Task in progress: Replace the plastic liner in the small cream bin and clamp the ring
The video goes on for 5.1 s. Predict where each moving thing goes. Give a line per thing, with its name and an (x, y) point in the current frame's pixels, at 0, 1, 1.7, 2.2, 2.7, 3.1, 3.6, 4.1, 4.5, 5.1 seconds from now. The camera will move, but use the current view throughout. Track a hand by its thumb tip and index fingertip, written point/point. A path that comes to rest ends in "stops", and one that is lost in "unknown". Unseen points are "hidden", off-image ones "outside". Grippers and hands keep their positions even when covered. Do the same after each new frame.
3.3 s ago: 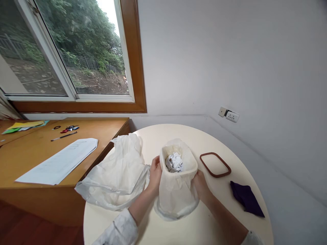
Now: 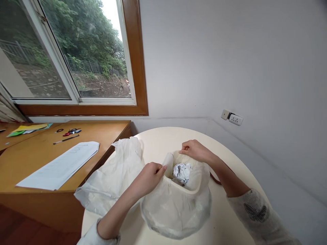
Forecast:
small cream bin: (181, 187) (182, 189) (184, 194) (183, 194) (182, 195) (183, 195) stops
white plastic bin liner: (177, 206) (177, 209) (180, 213) (179, 214) (180, 214) (178, 213) (178, 217) (181, 219) stops
left hand: (167, 166)/(155, 174) (166, 165)/(159, 176) (180, 185)/(177, 158) (175, 189)/(170, 159) (178, 199)/(176, 166) (180, 169)/(181, 151) (183, 170)/(184, 157) (194, 209)/(194, 197) (195, 205)/(184, 203) (193, 203)/(185, 198)
right hand: (180, 152)/(186, 156) (186, 147)/(187, 151) (181, 164)/(174, 157) (179, 157)/(177, 161) (179, 180)/(181, 184) (187, 153)/(181, 146) (189, 157)/(184, 163) (201, 174)/(190, 180) (191, 181)/(196, 187) (190, 182)/(187, 187)

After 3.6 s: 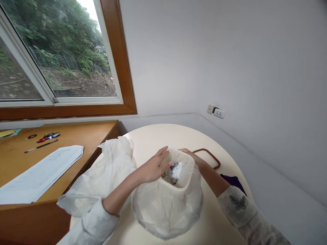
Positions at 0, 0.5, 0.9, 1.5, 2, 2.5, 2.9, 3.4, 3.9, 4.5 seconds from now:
small cream bin: (174, 186) (174, 186) (174, 185) (173, 185) (174, 184) (173, 184) (173, 183) (176, 179) (168, 171) (168, 168)
white plastic bin liner: (168, 206) (170, 205) (170, 206) (170, 205) (171, 205) (171, 203) (171, 202) (177, 196) (170, 187) (170, 182)
brown clamp ring: (206, 160) (206, 160) (206, 160) (206, 160) (206, 160) (206, 160) (206, 160) (206, 160) (206, 159) (198, 152)
left hand: (171, 162)/(172, 151) (180, 195)/(181, 184) (181, 191)/(172, 192) (181, 190)/(173, 188) (171, 191)/(173, 183) (166, 187)/(168, 182) (164, 186)/(164, 180) (168, 179)/(165, 181) (164, 171)/(152, 154) (165, 176)/(152, 157)
right hand: (176, 150)/(172, 156) (187, 164)/(177, 170) (178, 171)/(184, 177) (178, 172)/(176, 177) (180, 167)/(176, 168) (179, 171)/(177, 178) (182, 154)/(179, 158) (190, 154)/(184, 145) (200, 164)/(199, 159) (203, 162)/(201, 161)

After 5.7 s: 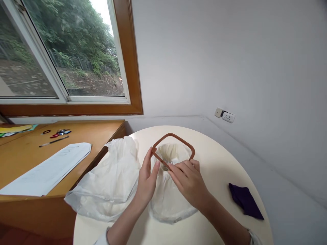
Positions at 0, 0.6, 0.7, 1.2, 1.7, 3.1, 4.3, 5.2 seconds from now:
small cream bin: (172, 177) (172, 177) (172, 177) (173, 177) (173, 177) (174, 178) (159, 149) (150, 142)
white plastic bin liner: (173, 196) (173, 196) (173, 196) (173, 196) (173, 196) (174, 195) (160, 157) (151, 148)
brown clamp ring: (174, 151) (174, 156) (173, 157) (173, 157) (173, 157) (175, 158) (158, 135) (149, 129)
left hand: (158, 161)/(152, 147) (158, 151)/(158, 142) (159, 151)/(157, 142) (158, 152)/(159, 143) (160, 154)/(163, 145) (160, 154)/(162, 147) (159, 144)/(158, 145) (148, 137)/(147, 137)
right hand: (172, 172)/(169, 165) (162, 171)/(158, 163) (171, 165)/(166, 158) (187, 157)/(181, 149) (187, 158)/(180, 153) (182, 149)/(177, 142) (195, 172)/(192, 166) (193, 173)/(190, 168)

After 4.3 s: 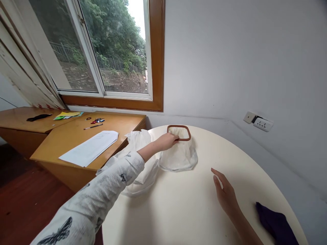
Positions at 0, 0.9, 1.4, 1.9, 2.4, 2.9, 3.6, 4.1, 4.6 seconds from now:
small cream bin: (178, 146) (169, 138) stops
white plastic bin liner: (178, 154) (170, 144) stops
brown clamp ring: (179, 133) (170, 126) stops
purple cloth: (276, 224) (276, 224) (276, 224) (271, 215) (245, 203) (177, 172) (169, 168) (172, 169) (172, 169)
left hand: (179, 141)/(177, 142) (168, 133)/(167, 133) (153, 150)/(148, 141) (149, 180)/(147, 165) (151, 180)/(149, 188) (160, 202)/(155, 212) (162, 204)/(159, 212) (171, 208)/(174, 206) (186, 221)/(190, 196)
right hand: (215, 177)/(212, 170) (212, 177)/(208, 172) (213, 181)/(209, 173) (263, 216)/(258, 202) (237, 212)/(240, 197) (172, 182)/(173, 169) (172, 180)/(171, 168) (206, 208)/(203, 188) (201, 212)/(200, 189)

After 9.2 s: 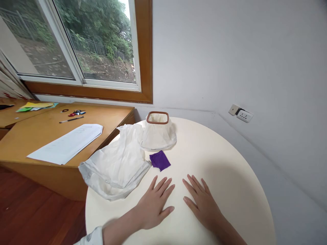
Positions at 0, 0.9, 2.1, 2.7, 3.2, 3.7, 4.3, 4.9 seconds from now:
small cream bin: (158, 130) (158, 130) (156, 131) (161, 130) (164, 141) (161, 158) (162, 159) (163, 159)
white plastic bin liner: (158, 137) (158, 137) (158, 137) (159, 138) (163, 150) (164, 172) (167, 173) (168, 171)
brown clamp ring: (157, 118) (157, 118) (157, 118) (164, 118) (169, 124) (163, 141) (161, 141) (191, 118)
left hand: (172, 209)/(176, 186) (142, 146)/(145, 148) (143, 151)/(142, 151) (141, 147)/(143, 150) (145, 149)/(136, 139) unknown
right hand: (187, 199)/(183, 181) (186, 199)/(182, 181) (155, 124)/(154, 121) (160, 123)/(160, 124) (166, 133)/(167, 134) (162, 155)/(165, 156) (161, 154)/(160, 155) (184, 133)/(187, 134)

